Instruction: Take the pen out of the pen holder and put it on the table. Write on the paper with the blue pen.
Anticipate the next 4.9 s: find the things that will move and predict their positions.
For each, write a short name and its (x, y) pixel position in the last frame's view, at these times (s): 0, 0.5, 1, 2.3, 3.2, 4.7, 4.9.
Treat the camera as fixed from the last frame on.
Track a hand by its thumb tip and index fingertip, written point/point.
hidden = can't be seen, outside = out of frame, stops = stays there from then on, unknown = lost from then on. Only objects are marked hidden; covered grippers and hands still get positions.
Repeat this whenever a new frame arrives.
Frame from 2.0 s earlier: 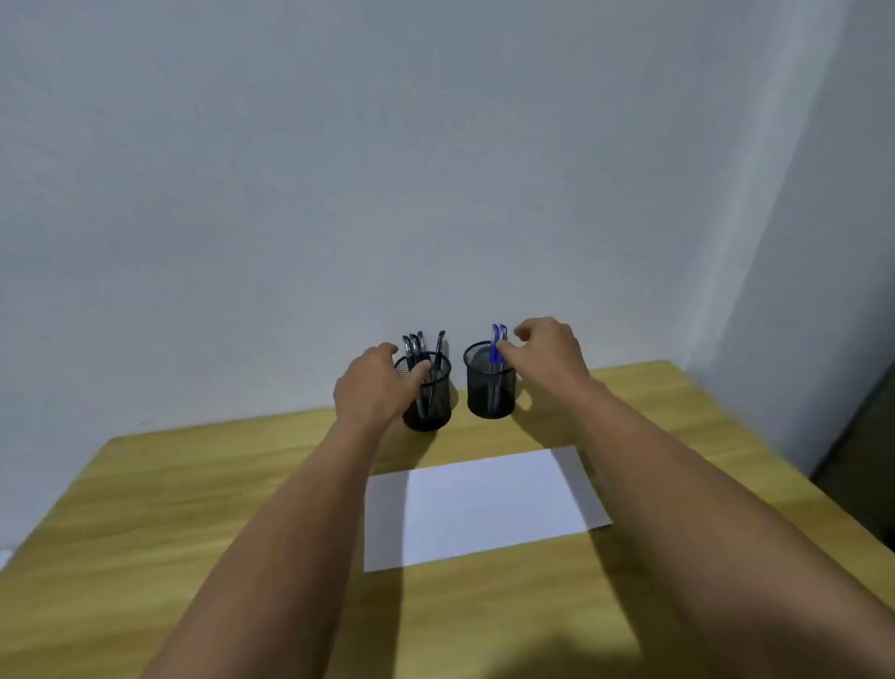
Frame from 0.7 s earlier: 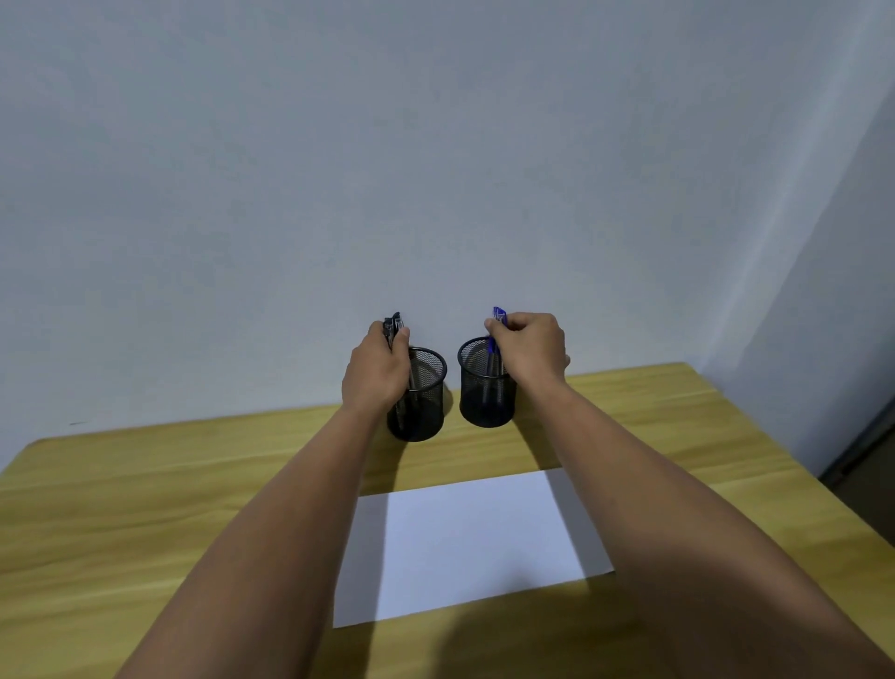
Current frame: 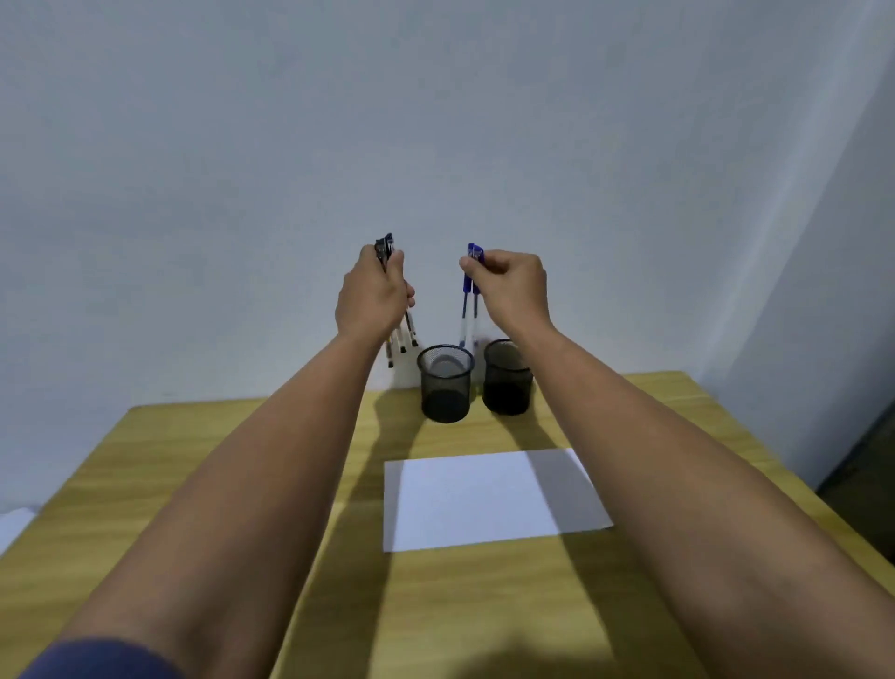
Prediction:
bunch of black pens: (394, 297) (278, 446) (273, 468) (258, 470) stops
blue pen: (477, 295) (352, 432) (330, 470) (461, 430) (491, 455) (444, 437) (443, 440)
blue pen: (466, 295) (338, 434) (293, 467) stops
blue pen cap: hidden hidden hidden (429, 456) (366, 468) hidden hidden
left hand: (393, 249)/(393, 268) (297, 394)/(294, 417) (271, 441)/(264, 437) (421, 466)/(399, 506) (343, 479)/(341, 474) (417, 514)/(403, 470) (412, 507)/(403, 468)
right hand: (465, 261)/(466, 278) (333, 396)/(346, 409) (320, 456)/(333, 448) (447, 427)/(436, 453) (480, 451)/(476, 449) (406, 420)/(408, 453) (405, 428)/(420, 457)

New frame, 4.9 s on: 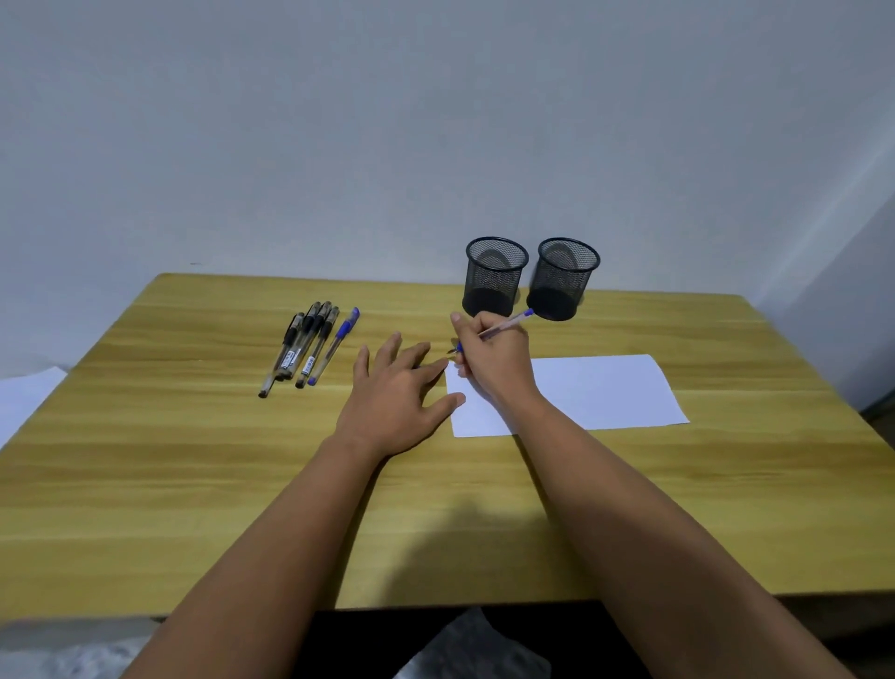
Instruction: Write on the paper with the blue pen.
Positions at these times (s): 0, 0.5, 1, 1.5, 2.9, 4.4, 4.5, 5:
blue pen: (492, 332) (493, 336) (487, 340) (487, 337) (497, 333) (532, 305) (525, 313) (519, 346)
blue pen cap: hidden hidden hidden hidden hidden (403, 365) (404, 366) (437, 358)
left hand: (460, 392)/(448, 356) (463, 402)/(447, 356) (462, 405)/(447, 354) (462, 404)/(446, 355) (462, 405)/(447, 356) (412, 366)/(398, 342) (405, 375)/(397, 365) (429, 358)/(435, 354)
right hand: (454, 316)/(467, 346) (464, 330)/(475, 356) (452, 335)/(464, 358) (457, 334)/(470, 358) (469, 336)/(482, 360) (509, 278)/(497, 302) (509, 298)/(495, 304) (499, 342)/(499, 349)

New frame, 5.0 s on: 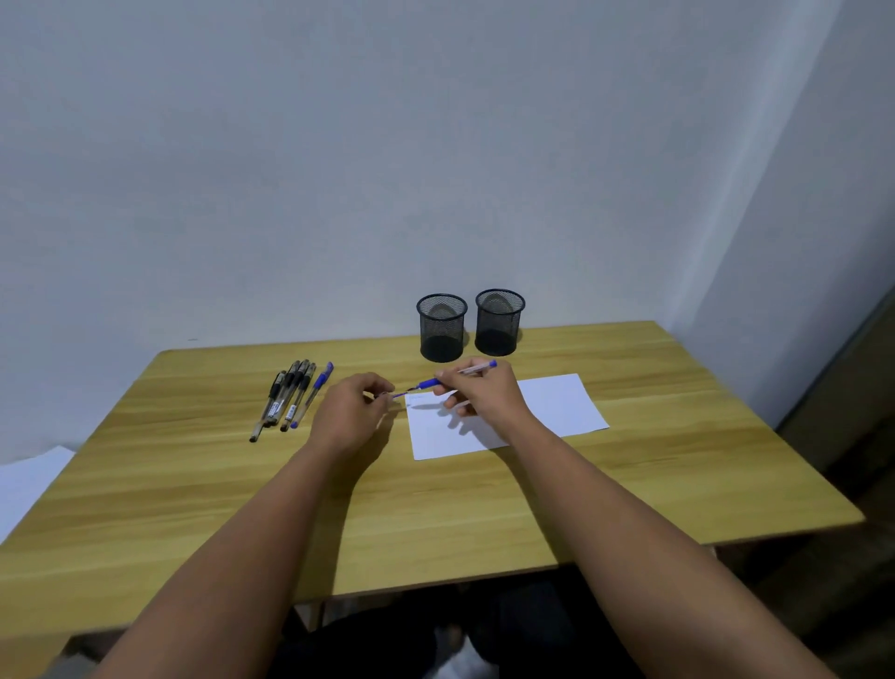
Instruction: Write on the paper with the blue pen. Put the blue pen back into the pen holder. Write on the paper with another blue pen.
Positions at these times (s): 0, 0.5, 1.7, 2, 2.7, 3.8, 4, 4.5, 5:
blue pen: (454, 375) (462, 376) (518, 300) (533, 255) (500, 305) stops
blue pen: (312, 395) (312, 395) (312, 395) (312, 395) (312, 395) (315, 398) (326, 397) (419, 309) (483, 319)
blue pen cap: (397, 395) (422, 389) (504, 263) (536, 223) (499, 282) stops
blue pen cap: (327, 370) (327, 370) (327, 370) (327, 370) (327, 370) hidden hidden (405, 345) (453, 337)
left hand: (388, 394)/(393, 391) (417, 390)/(423, 389) (486, 295)/(466, 278) (515, 317)/(480, 298) (519, 316)/(487, 314) (313, 378)/(312, 383) (312, 381)/(313, 388) (360, 342)/(361, 344) (445, 331)/(435, 359)
right hand: (441, 374)/(443, 380) (449, 371)/(450, 377) (514, 308)/(517, 308) (531, 263)/(535, 254) (514, 290)/(511, 280) (333, 381)/(313, 383) (345, 378)/(331, 381) (413, 331)/(413, 331) (463, 317)/(460, 328)

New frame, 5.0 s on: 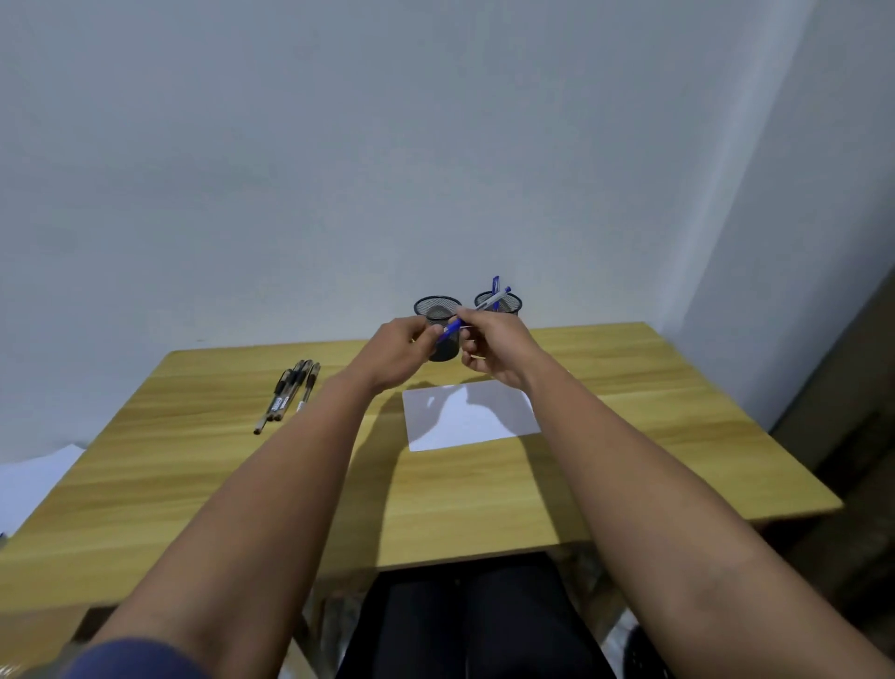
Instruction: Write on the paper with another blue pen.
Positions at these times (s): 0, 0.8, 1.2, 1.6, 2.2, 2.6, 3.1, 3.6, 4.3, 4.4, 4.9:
blue pen: (474, 315) (496, 338) (477, 349) (467, 394) (470, 371) (463, 371) (461, 372) (455, 375) (463, 370) stops
blue pen cap: (446, 333) (416, 362) (384, 386) (390, 386) (399, 387) stops
left hand: (438, 326)/(429, 353) (412, 355)/(394, 371) (382, 387)/(372, 388) (413, 415)/(404, 398) (419, 421)/(410, 393) stops
right hand: (456, 314)/(453, 324) (484, 336)/(480, 337) (460, 343)/(459, 354) (457, 397)/(460, 381) (455, 362)/(450, 362) (437, 362)/(436, 383) (431, 371)/(443, 392) (428, 376)/(440, 394) (440, 372)/(453, 392) stops

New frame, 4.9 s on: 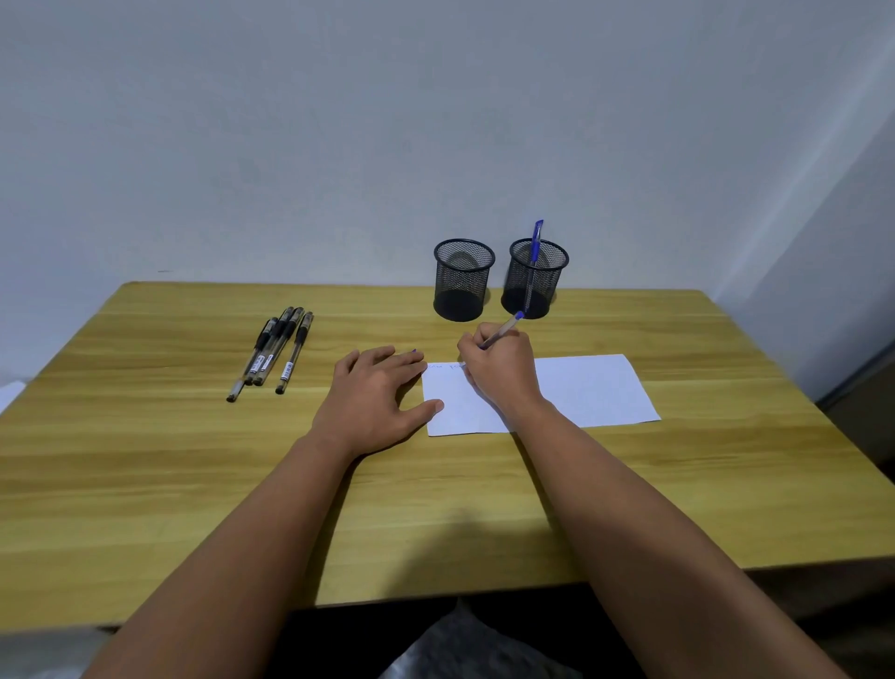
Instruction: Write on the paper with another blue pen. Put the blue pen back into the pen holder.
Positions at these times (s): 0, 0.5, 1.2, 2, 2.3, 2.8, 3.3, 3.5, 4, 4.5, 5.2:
blue pen: (494, 337) (495, 337) (501, 333) (512, 334) (535, 325) (518, 334) (507, 342) (504, 346) (533, 324) (603, 207) (547, 263)
blue pen cap: (411, 352) (411, 352) (411, 352) (411, 352) (411, 352) (412, 359) (447, 340) (461, 330) (507, 294) (613, 160) (550, 231)
left hand: (438, 401)/(426, 360) (438, 401)/(426, 360) (437, 400)/(426, 359) (438, 401)/(425, 360) (406, 360)/(390, 332) (403, 354)/(403, 355) (434, 342)/(439, 339) (450, 327)/(459, 322) (504, 276)/(511, 269) (558, 267)/(524, 227) (553, 281)/(503, 267)
right hand: (464, 337)/(480, 362) (468, 338)/(481, 363) (475, 338)/(484, 358) (468, 322)/(481, 347) (496, 306)/(502, 329) (516, 331)/(511, 334) (513, 338)/(511, 344) (515, 348)/(515, 349) (529, 334)/(524, 335) (597, 207)/(601, 205) (556, 235)/(559, 228)

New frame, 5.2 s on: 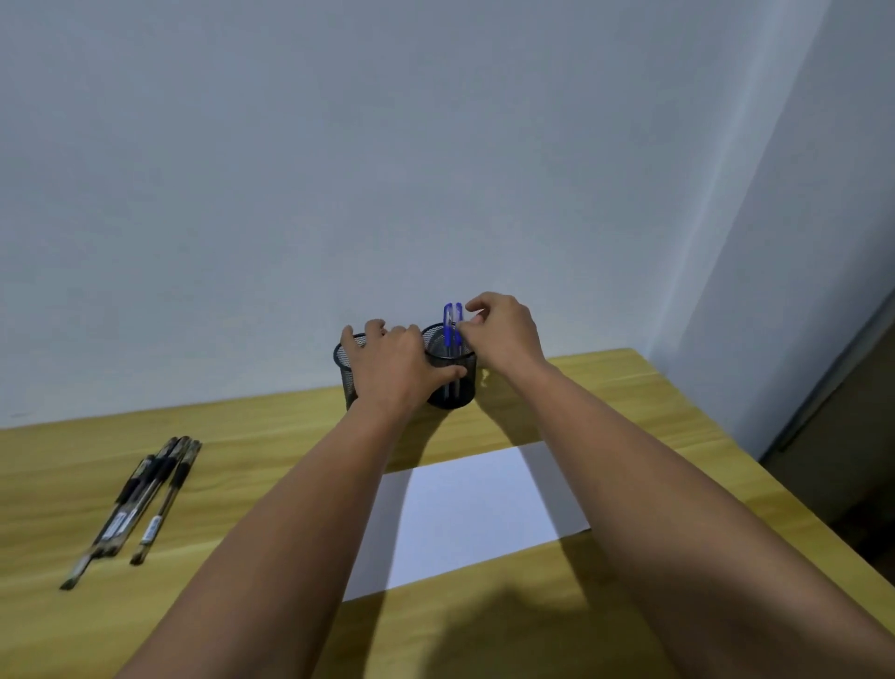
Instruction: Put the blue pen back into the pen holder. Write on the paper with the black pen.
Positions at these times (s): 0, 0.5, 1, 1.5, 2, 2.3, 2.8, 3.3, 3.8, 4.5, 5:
black pen: (166, 503) (177, 499) (187, 495) (249, 452) (367, 386) (405, 395) (454, 419) (442, 445) (439, 448) stops
black pen cap: hidden hidden hidden (208, 455) (321, 406) (333, 431) (274, 486) hidden hidden (261, 500) (261, 500)
left hand: (465, 369)/(414, 357) (271, 400)/(260, 381) (188, 480)/(208, 465) (228, 452)/(239, 441) (308, 408)/(310, 420) (322, 430)/(302, 474) (269, 489)/(265, 477) (345, 545)/(337, 490) stops
right hand: (464, 319)/(468, 309) (332, 367)/(327, 376) (210, 486)/(221, 485) (273, 452)/(265, 451) (368, 360)/(352, 386) (430, 365)/(406, 388) (446, 399)/(435, 423) (399, 431)/(415, 466) (398, 445)/(417, 474) (395, 457)/(414, 480) (398, 449)/(416, 477)

